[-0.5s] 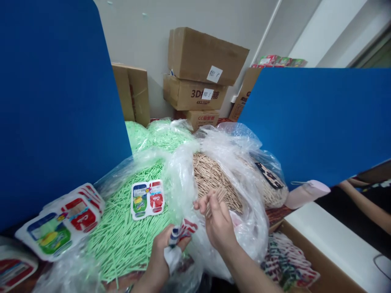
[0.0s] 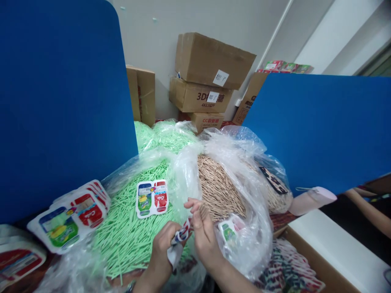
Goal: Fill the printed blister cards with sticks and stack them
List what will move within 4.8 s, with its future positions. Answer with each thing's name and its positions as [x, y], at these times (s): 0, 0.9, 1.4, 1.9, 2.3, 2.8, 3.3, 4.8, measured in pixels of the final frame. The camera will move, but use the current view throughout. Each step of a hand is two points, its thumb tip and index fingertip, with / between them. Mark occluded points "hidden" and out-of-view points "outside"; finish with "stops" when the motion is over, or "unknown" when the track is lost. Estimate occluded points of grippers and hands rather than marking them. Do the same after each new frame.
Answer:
printed blister card pouch: [182, 234] [151, 224] [146, 229] [148, 220] [154, 222] [153, 223] [151, 223] [138, 220]
bunch of green sticks: hidden hidden hidden hidden hidden [184, 236] [186, 222] [176, 232]
left hand: [184, 233]/[184, 239] [158, 227]/[158, 234] unknown
right hand: [198, 212]/[191, 210] [156, 218]/[166, 223] [152, 221]/[159, 224] [183, 225]/[181, 226] [185, 239]/[183, 238] [187, 234]/[186, 236] [184, 217]/[182, 221] [174, 230]/[170, 231]

